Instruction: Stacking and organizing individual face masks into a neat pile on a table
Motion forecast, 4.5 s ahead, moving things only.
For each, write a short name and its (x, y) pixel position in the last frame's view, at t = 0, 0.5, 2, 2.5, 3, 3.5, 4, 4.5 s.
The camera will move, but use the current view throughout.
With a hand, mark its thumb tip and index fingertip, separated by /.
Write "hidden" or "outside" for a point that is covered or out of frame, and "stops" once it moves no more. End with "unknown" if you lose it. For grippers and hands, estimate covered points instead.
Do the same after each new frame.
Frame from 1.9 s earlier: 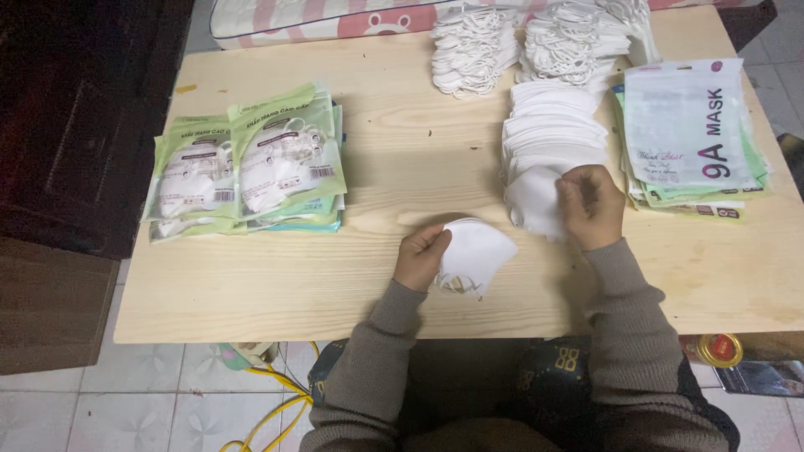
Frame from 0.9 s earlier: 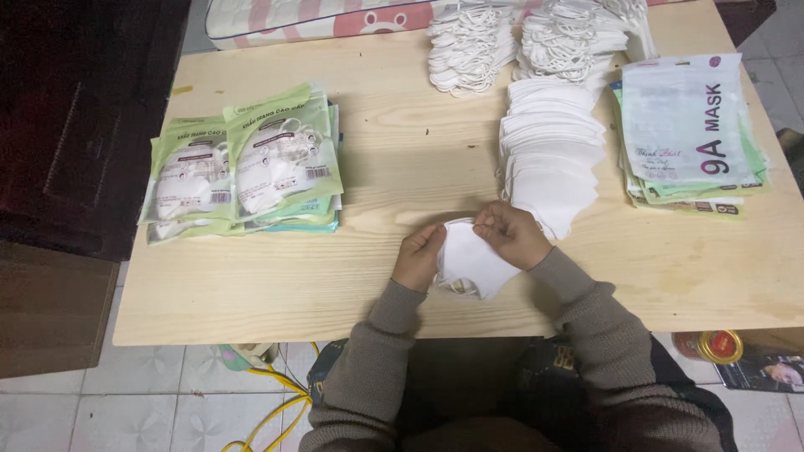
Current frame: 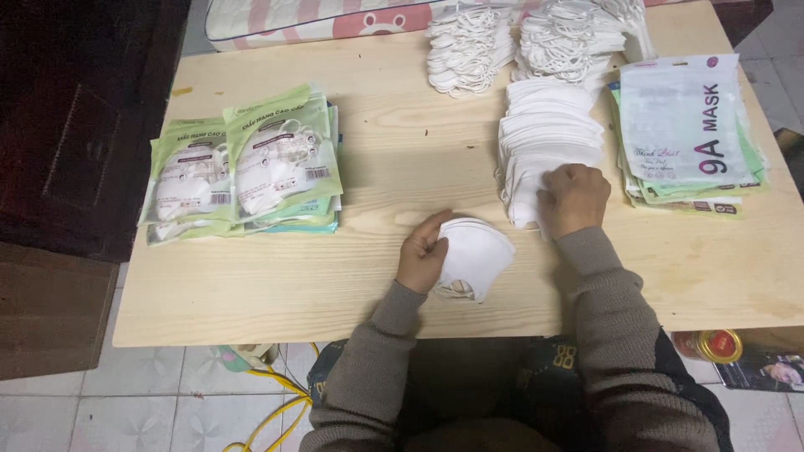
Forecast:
white face mask: (535, 195) (513, 232) (473, 254) hidden hidden hidden hidden hidden
white face mask: hidden hidden (533, 206) (488, 260) (479, 255) (480, 255) (474, 258) hidden
white face mask: hidden hidden hidden (550, 181) (550, 181) (537, 184) (516, 213) (477, 256)
left hand: (446, 236)/(451, 209) (441, 237)/(453, 227) stops
right hand: (549, 190)/(547, 183) (525, 209)/(536, 194) (554, 191)/(554, 184) (479, 236)/(481, 228) (493, 210)/(499, 195) (546, 185)/(560, 167) (531, 201)/(541, 183) (476, 239)/(478, 226)

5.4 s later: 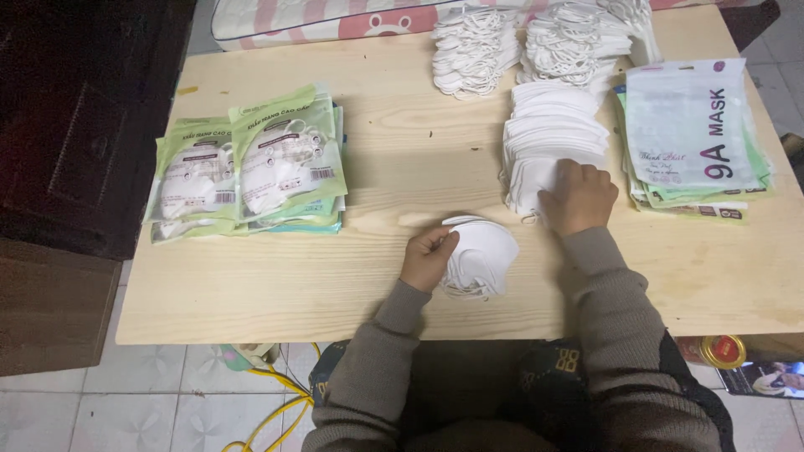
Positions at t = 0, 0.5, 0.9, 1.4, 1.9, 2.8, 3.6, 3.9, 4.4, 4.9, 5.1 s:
stack of white face masks: (479, 256) (478, 256) (473, 255) (472, 252) (475, 251) (471, 253) (471, 254) (461, 252) (473, 255) stops
white face mask: (540, 186) (532, 190) (479, 249) (474, 249) (478, 249) (473, 251) hidden hidden hidden hidden hidden
white face mask: hidden hidden (547, 186) (547, 186) (547, 186) (536, 211) (485, 252) (512, 249) (484, 253) stops
left hand: (453, 235)/(454, 229) (451, 234)/(454, 228) (445, 230)/(449, 224) (441, 222)/(454, 221) (447, 229)/(451, 223) (446, 230)/(448, 224) (443, 226)/(449, 222) (435, 225)/(442, 221) (442, 228)/(446, 211) (452, 234)/(452, 215) (442, 223)/(450, 211)
right hand: (540, 191)/(564, 168) (542, 189)/(554, 182) (475, 243)/(484, 225) (471, 244)/(481, 225) (543, 187)/(556, 162) (566, 185)/(571, 170) (487, 225)/(490, 213) (516, 218)/(519, 216) (487, 223)/(490, 220) (478, 227)/(481, 225) (479, 227)/(482, 226)

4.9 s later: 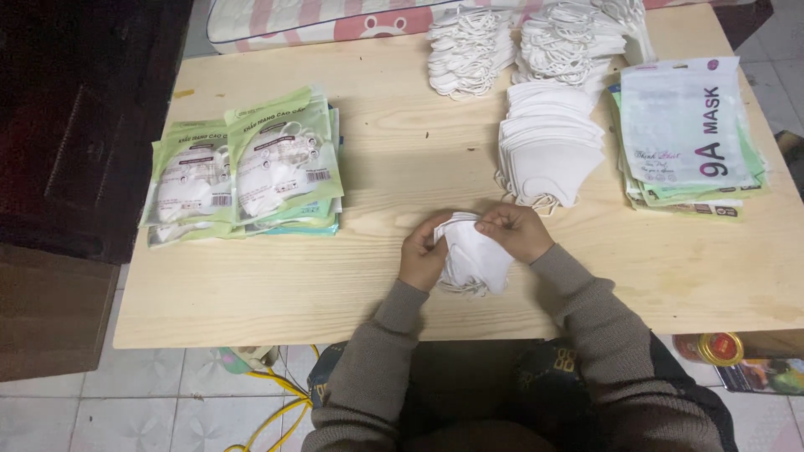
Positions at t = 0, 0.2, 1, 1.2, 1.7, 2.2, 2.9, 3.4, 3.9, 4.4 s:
white face mask: (551, 172) (551, 172) (551, 172) (551, 173) (486, 232) (484, 242) (485, 239) (485, 238) hidden hidden
white face mask: hidden hidden hidden hidden (545, 171) (545, 171) (538, 178) (541, 178) (490, 227) (482, 234)
left hand: (450, 233)/(450, 214) (440, 222)/(448, 210) (449, 235)/(457, 225) (448, 234)/(458, 225) (448, 224)/(450, 219) (445, 228)/(449, 224) (452, 222)/(457, 219) (450, 220)/(457, 219) (441, 217)/(449, 210) (439, 223)/(452, 216)
right hand: (476, 226)/(479, 224) (477, 226)/(480, 224) (573, 175)/(597, 146) (584, 164)/(590, 161) (509, 208)/(510, 204) (550, 172)/(560, 154) (558, 174)/(571, 160) (574, 166)/(576, 160) (516, 200)/(517, 192) (506, 205)/(505, 200)

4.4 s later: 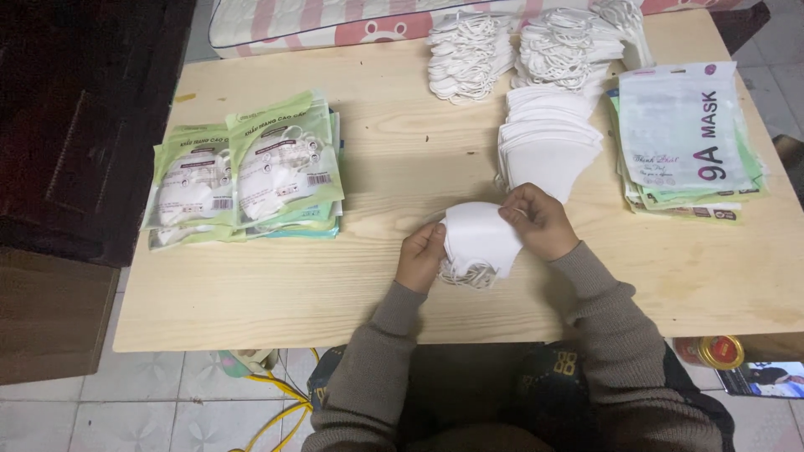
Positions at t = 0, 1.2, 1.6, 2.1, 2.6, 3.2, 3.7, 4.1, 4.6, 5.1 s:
stack of white face masks: (476, 250) (477, 247) (462, 235) (454, 231) (443, 231) (457, 240) (451, 232) (445, 230) (431, 228) (436, 232)
white face mask: hidden hidden hidden hidden hidden hidden hidden hidden (521, 206) (500, 247)
white face mask: hidden hidden hidden hidden (485, 228) (461, 237) (453, 229) (451, 227) (435, 225) hidden
white face mask: (481, 239) (481, 243) (464, 229) (454, 228) hidden hidden hidden hidden hidden hidden
left hand: (438, 227)/(451, 221) (447, 229)/(455, 222) (416, 221)/(422, 212) (407, 220)/(412, 210) (407, 222)/(413, 211) (425, 227)/(429, 214) (409, 221)/(412, 208) (402, 223)/(404, 212) (390, 218)/(392, 206) (404, 221)/(408, 210)
right hand: (505, 210)/(504, 204) (494, 217)/(494, 211) (486, 225)/(489, 198) (497, 210)/(496, 197) (512, 202)/(515, 191) (479, 216)/(485, 206) (479, 232)/(488, 217) (485, 220)/(491, 211) (559, 183)/(565, 171) (517, 211)/(518, 202)

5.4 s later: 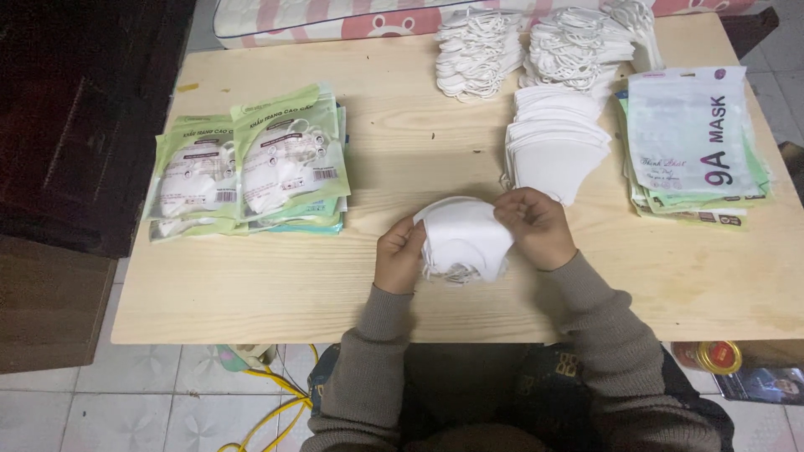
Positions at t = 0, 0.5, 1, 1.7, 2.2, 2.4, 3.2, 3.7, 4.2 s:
stack of white face masks: (457, 239) (463, 242) (423, 219) (424, 219) (417, 217) (409, 212) (426, 220) (420, 216) (427, 225)
white face mask: hidden hidden hidden (482, 238) (481, 236) (507, 197) (438, 220) hidden hidden
white face mask: (466, 237) (465, 239) (428, 218) hidden hidden hidden hidden hidden hidden
left hand: (421, 222)/(426, 212) (443, 228)/(439, 212) (385, 215)/(371, 195) (407, 226)/(406, 210) (400, 224)/(400, 208) (396, 222)/(398, 207) (405, 219)/(408, 213) (398, 220)/(397, 215) (414, 220)/(415, 214)
right hand: (499, 211)/(497, 203) (491, 214)/(489, 206) (482, 235)/(494, 204) (502, 220)/(510, 212) (505, 216)/(507, 204) (543, 185)/(548, 182) (485, 220)/(491, 205) (489, 224)/(495, 215) (504, 204)/(509, 195)

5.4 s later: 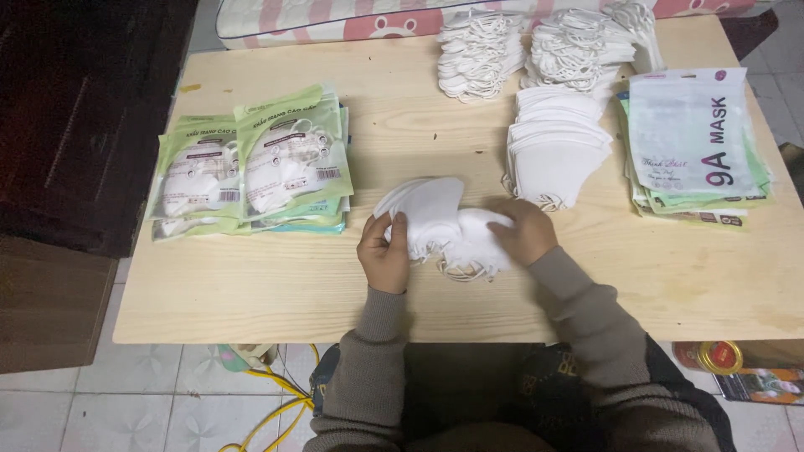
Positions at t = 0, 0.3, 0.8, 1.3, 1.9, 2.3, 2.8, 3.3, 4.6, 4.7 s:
stack of white face masks: (420, 216) (417, 215) (448, 229) (428, 220) (420, 215) (423, 221) (450, 229) (454, 230) (425, 222) (440, 230)
white face mask: hidden hidden hidden (480, 241) (482, 233) (485, 223) (460, 237) (460, 235) hidden hidden
white face mask: (481, 237) (510, 195) (463, 234) (438, 220) hidden hidden hidden hidden hidden hidden
left hand: (401, 218)/(401, 212) (401, 218)/(399, 212) (428, 224)/(429, 216) (412, 220)/(410, 211) (405, 218)/(401, 211) (413, 221)/(410, 213) (432, 228)/(429, 219) (425, 230)/(428, 219) (413, 222)/(417, 214) (419, 223)/(422, 218)
right hand: (484, 222)/(492, 207) (535, 191)/(543, 187) (484, 216)/(491, 213) (481, 228)/(483, 210) (496, 219)/(501, 204) (512, 203)/(518, 190) (478, 220)/(486, 207) (483, 236)/(496, 227) (486, 222)/(489, 209) (480, 229)/(483, 215)

